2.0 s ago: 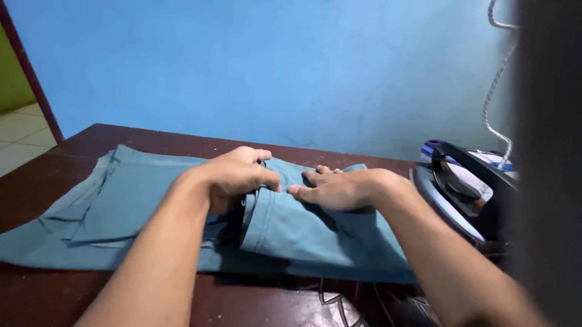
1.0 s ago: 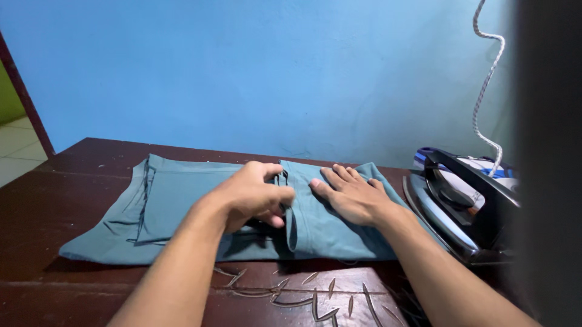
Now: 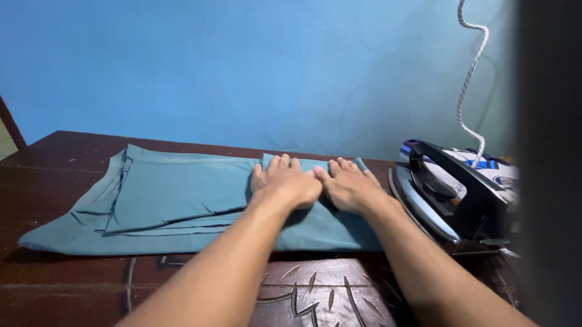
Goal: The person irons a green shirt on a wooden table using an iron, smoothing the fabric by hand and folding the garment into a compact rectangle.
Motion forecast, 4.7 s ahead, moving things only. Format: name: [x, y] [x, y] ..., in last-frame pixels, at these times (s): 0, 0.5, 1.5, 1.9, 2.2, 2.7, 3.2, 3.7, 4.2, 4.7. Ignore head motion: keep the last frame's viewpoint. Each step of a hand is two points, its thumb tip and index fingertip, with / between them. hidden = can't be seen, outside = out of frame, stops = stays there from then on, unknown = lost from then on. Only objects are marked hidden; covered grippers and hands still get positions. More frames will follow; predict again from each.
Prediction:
black and chrome clothes iron: [446, 198] [446, 198] [446, 198] [446, 198] [446, 198] [446, 198] [446, 198] [446, 198] [463, 196] [453, 189]
left hand: [311, 171]/[293, 156] [286, 169]/[274, 152] [282, 164]/[278, 138] [332, 190]/[308, 165] [314, 184]/[296, 158] [302, 177]/[282, 157] [294, 176]/[284, 168] [357, 153]/[359, 139] [394, 154]/[389, 143] [336, 154]/[335, 146]
right hand: [321, 175]/[333, 160] [335, 168]/[359, 162] [338, 172]/[356, 168] [342, 162]/[355, 149] [324, 163]/[325, 166] [329, 173]/[351, 163] [329, 175]/[345, 165] [408, 125]/[422, 111] [427, 162]/[435, 153] [425, 160]/[425, 158]

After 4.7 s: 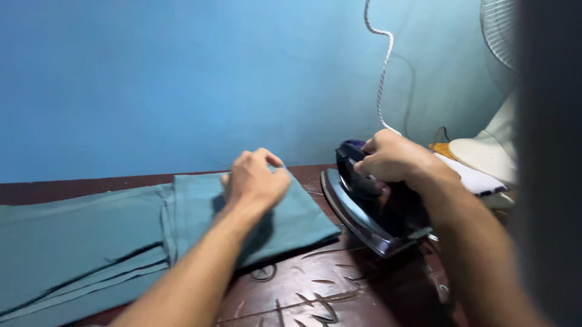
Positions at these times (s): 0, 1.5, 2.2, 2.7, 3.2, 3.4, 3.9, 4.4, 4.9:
black and chrome clothes iron: [375, 202] [295, 206] [273, 202] [266, 218] [270, 233] [267, 227] [267, 232] [291, 210] [320, 200]
left hand: [276, 174]/[275, 165] [245, 201]/[232, 183] [186, 187]/[197, 180] [206, 197]/[202, 183] [205, 195]/[202, 182] [203, 195]/[202, 181] [205, 197]/[201, 181] [212, 189]/[220, 173] [242, 199]/[229, 179]
right hand: [359, 170]/[361, 167] [293, 171]/[295, 171] [273, 169]/[281, 168] [282, 189]/[279, 192] [300, 205]/[298, 211] [293, 197]/[292, 203] [290, 203]/[286, 207] [286, 177]/[293, 173] [308, 161]/[323, 168]

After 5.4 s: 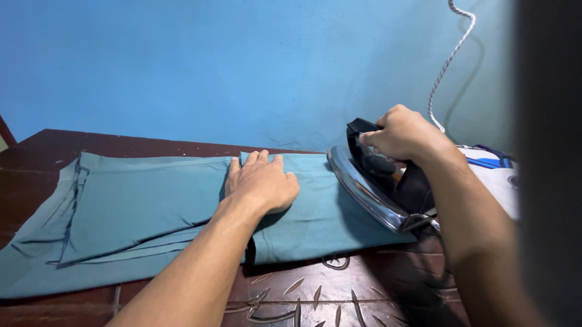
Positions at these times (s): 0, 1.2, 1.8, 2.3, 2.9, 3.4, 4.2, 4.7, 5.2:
black and chrome clothes iron: [384, 180] [378, 177] [377, 177] [371, 178] [355, 181] [316, 175] [321, 172] stops
left hand: [288, 176]/[274, 155] [288, 177]/[275, 156] [286, 177]/[272, 157] [273, 175]/[268, 167] [258, 176]/[239, 154] [253, 181]/[233, 149] [261, 177]/[244, 156] [263, 176]/[250, 158] [263, 174]/[256, 156]
right hand: [362, 141]/[382, 150] [359, 139]/[378, 147] [355, 142]/[369, 141] [350, 145]/[365, 133] [331, 145]/[341, 141] [291, 141]/[306, 145] [292, 141]/[303, 136] [294, 140]/[304, 134] [295, 140]/[302, 128]

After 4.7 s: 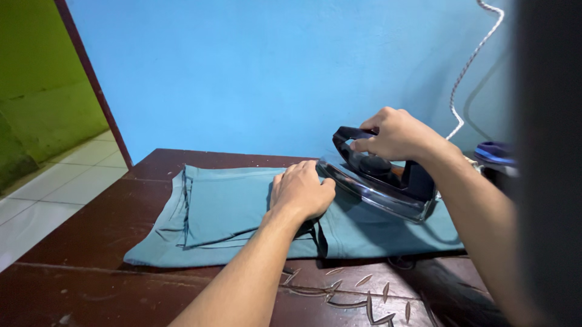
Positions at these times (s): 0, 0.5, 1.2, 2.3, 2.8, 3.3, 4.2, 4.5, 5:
black and chrome clothes iron: [380, 176] [385, 175] [411, 170] [398, 179] [399, 181] [418, 193] [366, 196] [406, 188] [422, 186]
left hand: [327, 181]/[314, 166] [328, 179]/[319, 163] [333, 178]/[321, 163] [326, 176]/[309, 161] [318, 182]/[307, 166] [298, 175]/[294, 157] [307, 174]/[288, 152] [309, 184]/[308, 168] [303, 189]/[304, 173]
right hand: [355, 148]/[364, 142] [356, 148]/[362, 137] [363, 146]/[366, 137] [357, 142]/[358, 132] [366, 142]/[373, 134] [376, 152]/[405, 163] [336, 145]/[362, 154] [375, 146]/[394, 154] [389, 147]/[406, 156]

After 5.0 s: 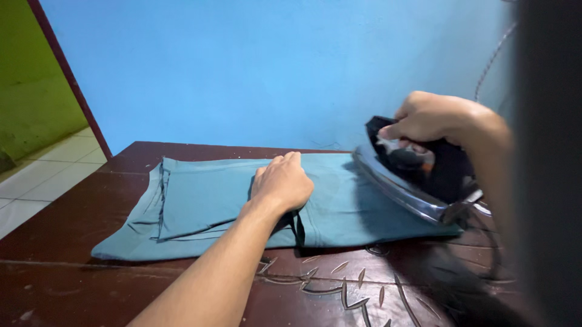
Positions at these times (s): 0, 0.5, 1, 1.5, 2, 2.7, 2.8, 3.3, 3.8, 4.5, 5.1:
teal green folded shirt: [269, 203] [269, 203] [269, 203] [269, 203] [269, 203] [262, 201] [269, 198] [390, 171] [304, 193] [324, 200] [327, 184]
black and chrome clothes iron: [416, 173] [383, 174] [450, 169] [450, 177] [446, 167] stops
left hand: [297, 179]/[297, 163] [300, 181]/[288, 149] [295, 182]/[286, 150] [293, 181]/[285, 150] [295, 176]/[284, 149] [289, 170]/[278, 144] [290, 169]/[281, 145] [286, 115]/[296, 114] [261, 163]/[256, 168] [297, 173]/[305, 151] [297, 186]/[284, 165]
right hand: [382, 136]/[400, 145] [362, 138]/[377, 144] [433, 132]/[448, 142] [438, 139]/[455, 152] [408, 143]/[408, 148] [391, 160]/[406, 167] [394, 143]/[408, 151] [404, 37]/[398, 54] [310, 148]/[324, 138] [321, 193]/[321, 158] [359, 191]/[339, 151]

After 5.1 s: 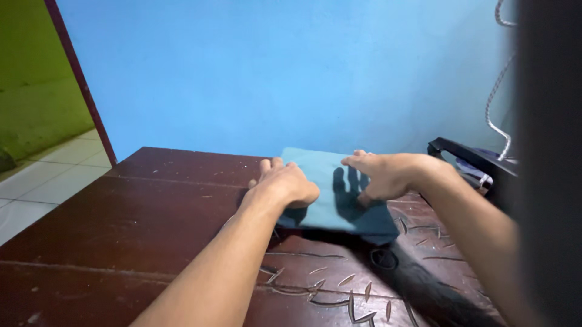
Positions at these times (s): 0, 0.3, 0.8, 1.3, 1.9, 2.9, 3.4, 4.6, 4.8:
black and chrome clothes iron: [467, 174] [467, 174] [467, 174] [467, 174] [467, 174] [443, 174] [376, 185] [382, 179] [381, 192]
left hand: [301, 193]/[289, 172] [302, 187]/[279, 160] [318, 163]/[297, 140] [308, 175]/[280, 160] [323, 181]/[308, 157] [339, 188]/[330, 163] [331, 193]/[325, 162] [339, 194]/[327, 163] [337, 189]/[326, 162]
right hand: [363, 201]/[344, 160] [368, 189]/[343, 170] [326, 164]/[338, 142] [333, 172]/[358, 162] [323, 174]/[348, 171] [438, 131]/[447, 143] [367, 140]/[384, 158] [376, 132]/[389, 148] [366, 146]/[385, 163]

